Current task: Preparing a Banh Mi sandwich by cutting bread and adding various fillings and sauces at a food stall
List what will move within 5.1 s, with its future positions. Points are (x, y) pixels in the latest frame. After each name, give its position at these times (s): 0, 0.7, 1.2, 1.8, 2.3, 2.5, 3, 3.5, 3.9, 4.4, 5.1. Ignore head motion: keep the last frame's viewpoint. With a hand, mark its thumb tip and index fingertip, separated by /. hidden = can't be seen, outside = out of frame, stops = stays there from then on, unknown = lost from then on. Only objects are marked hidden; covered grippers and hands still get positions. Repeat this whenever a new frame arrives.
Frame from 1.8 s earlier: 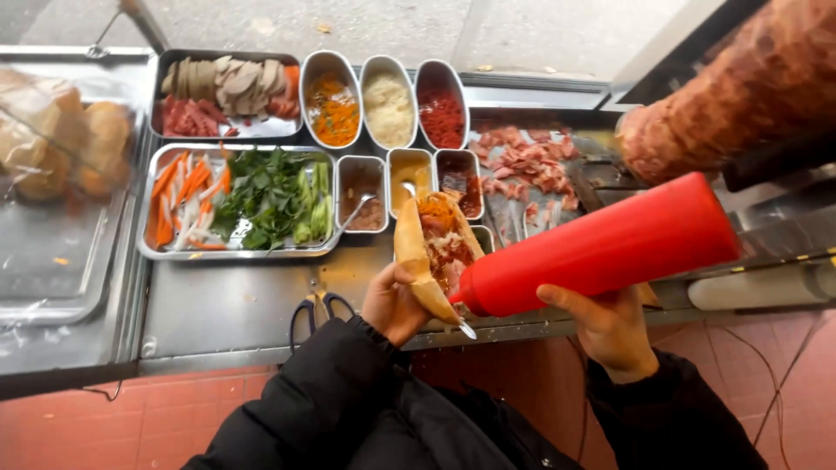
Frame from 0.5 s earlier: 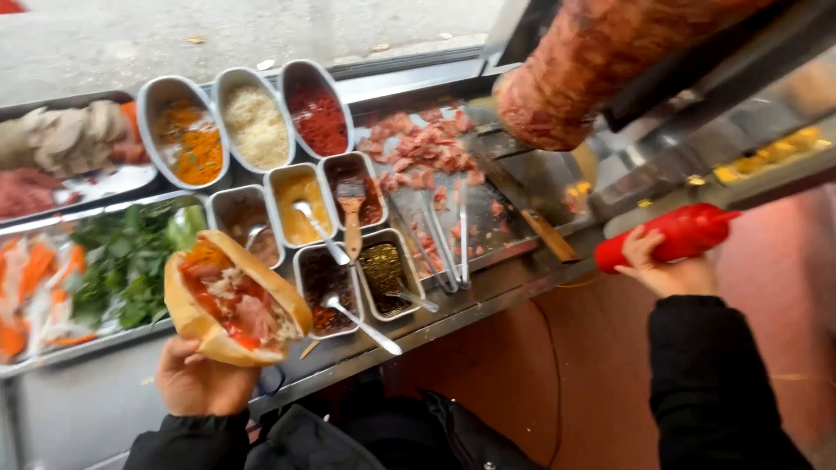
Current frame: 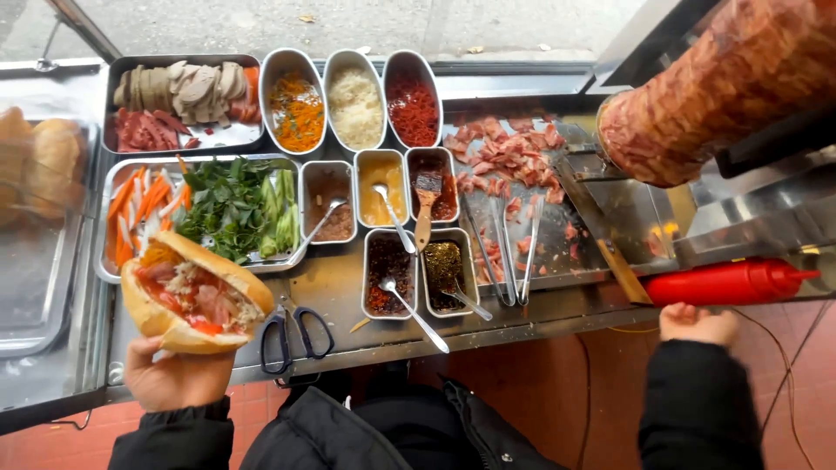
filled baguette sandwich: (193, 295) (157, 324) (142, 318) (165, 302) (149, 315) (148, 317) (156, 316) (156, 303) (154, 308) (148, 312) (153, 314)
plain metal tongs: (496, 251) (483, 229) (266, 229) (127, 328) (312, 215) (289, 220) (262, 216) (166, 325) (154, 352) (158, 358) (131, 366)
cucumber slice: hidden hidden hidden (88, 282) (121, 303) (116, 307) (126, 306) (128, 294) (125, 298) (121, 301) (126, 306)
cucumber slice: hidden hidden hidden hidden hidden hidden (261, 192) (135, 264) (127, 320) (122, 322) (123, 315)
left hand: (164, 339)/(164, 275) (121, 361)/(141, 313) (101, 352)/(131, 304) (144, 337)/(153, 292) (117, 350)/(148, 300) (112, 353)/(143, 302) (121, 353)/(149, 306) (129, 342)/(137, 292) (131, 345)/(142, 292) (126, 351)/(133, 298) (130, 355)/(139, 302)
right hand: (709, 308)/(692, 300) (482, 285)/(493, 279) (299, 262)/(305, 235) (236, 351)/(223, 312) (343, 242)/(349, 218) (327, 249)/(334, 222) (297, 241)/(307, 219) (270, 346)/(255, 299) (265, 369)/(248, 326) (262, 368)/(251, 333) (249, 375)/(224, 338)

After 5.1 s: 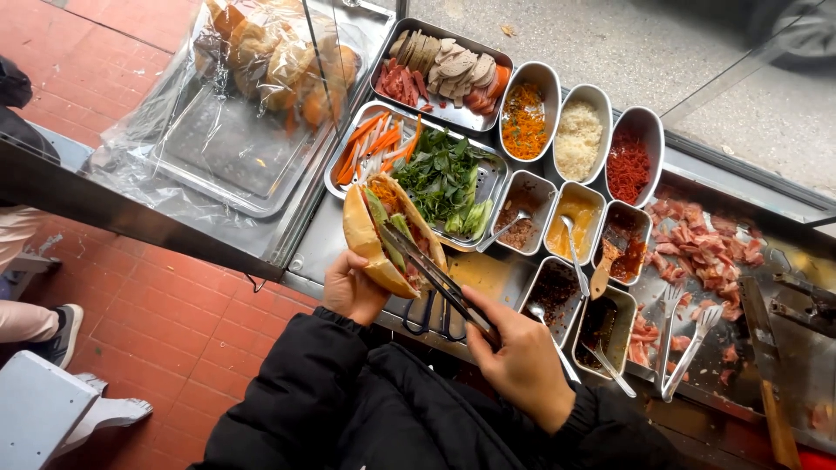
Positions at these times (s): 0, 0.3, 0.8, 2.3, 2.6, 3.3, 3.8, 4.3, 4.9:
filled baguette sandwich: (392, 236) (384, 238) (345, 250) (339, 261) (341, 262) (348, 253) (368, 200) (377, 215) (377, 216)
plain metal tongs: (441, 281) (441, 287) (418, 220) (422, 215) (401, 206) (409, 203) (430, 217) (427, 226) (425, 238)
cucumber slice: (378, 219) (372, 227) (330, 244) (326, 256) (330, 257) (337, 248) (348, 218) (357, 190) hidden
cucumber slice: (400, 230) (393, 229) (349, 241) (344, 252) (348, 252) (355, 245) hidden hidden hidden
bunch of pickled carrot and daikon strips: hidden hidden hidden (372, 161) (368, 161) (369, 159) (357, 172) (378, 203) (377, 206)
left hand: (369, 260)/(381, 220) (362, 261)/(374, 221) (321, 270)/(336, 235) (314, 281)/(332, 250) (315, 280)/(333, 249) (322, 274)/(338, 237) (350, 221)/(364, 184) (361, 245)/(368, 206) (357, 251)/(366, 208)
right hand: (470, 330)/(465, 289) (469, 332)/(463, 292) (432, 245)/(437, 231) (430, 246)/(439, 228) (411, 237)/(422, 225) (426, 235)/(429, 213) (467, 245)/(449, 213) (452, 268)/(447, 233) (453, 294)/(453, 250)

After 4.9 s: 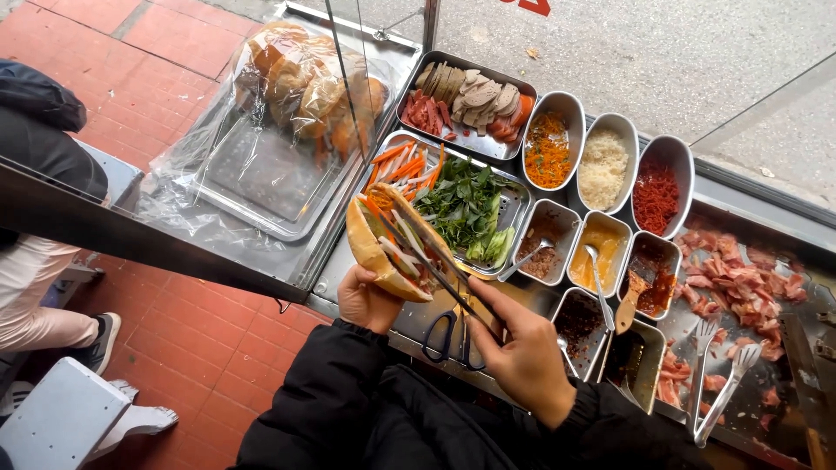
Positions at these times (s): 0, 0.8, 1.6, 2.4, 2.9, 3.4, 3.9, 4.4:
filled baguette sandwich: (396, 243) (377, 262) (364, 275) (371, 270) (374, 261) (385, 263) stops
plain metal tongs: (441, 268) (426, 267) (421, 228) (433, 232) (456, 312) (443, 319) (450, 300) (446, 321)
bunch of pickled carrot and daikon strips: (396, 236) (372, 253) (354, 267) (362, 262) (355, 247) (366, 249) (367, 243) (374, 243)
sprig of green herbs: hidden hidden (382, 215) (403, 211) (380, 275) (392, 277) (395, 279) (397, 282)
left hand: (376, 276)/(386, 234) (359, 288)/(367, 245) (337, 301)/(353, 262) (343, 292)/(360, 255) (347, 290)/(352, 244) (356, 294)/(367, 250) (353, 284)/(367, 247) (346, 278)/(370, 247)
right hand: (468, 324)/(469, 280) (457, 315)/(453, 278) (448, 256)/(439, 230) (458, 263)/(449, 237) (495, 351)/(477, 311) (475, 359)/(463, 330) (477, 356)/(475, 312) (477, 365)/(471, 328)

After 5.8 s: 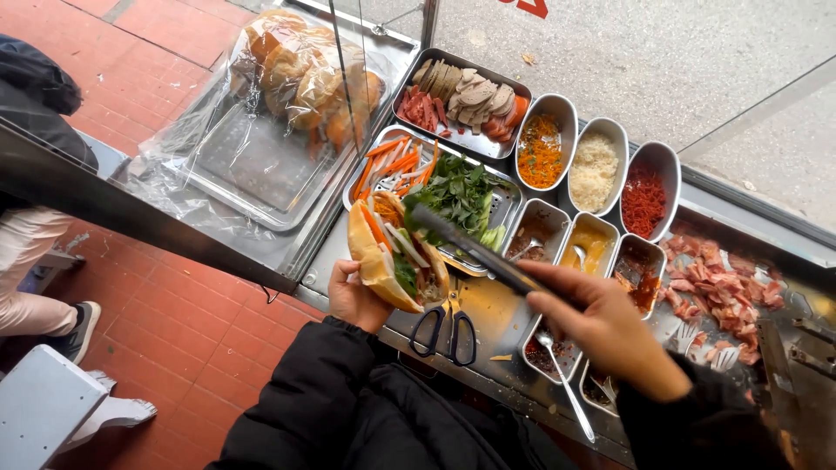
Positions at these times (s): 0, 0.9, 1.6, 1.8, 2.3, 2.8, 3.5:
filled baguette sandwich: (396, 252) (401, 255) (377, 265) (372, 266) (367, 271) (381, 252) (370, 250)
plain metal tongs: (481, 253) (435, 290) (481, 264) (469, 254) (489, 240) (446, 283) (466, 305)
bunch of pickled carrot and daikon strips: (387, 231) (383, 224) (378, 261) (374, 262) (369, 273) hidden hidden
sprig of green herbs: (405, 273) (418, 285) (390, 287) (385, 287) (378, 292) hidden hidden
sprig of green herbs: (419, 211) (404, 241) (378, 247) (374, 249) (367, 251) hidden hidden
bunch of green herb leaves: hidden hidden (438, 209) (438, 209) (437, 189) (378, 221) (375, 237)
left hand: (359, 262)/(381, 233) (368, 268)/(393, 238) (325, 255)/(366, 233) (319, 253)/(363, 236) (313, 255)/(357, 240) (337, 244)/(375, 221) (318, 250)/(358, 216)
right hand: (528, 300)/(513, 268) (453, 337)/(450, 300) (497, 313)/(499, 272) (486, 295)/(487, 263) (504, 275)/(503, 243) (475, 335)/(473, 293) (493, 349)/(486, 300)

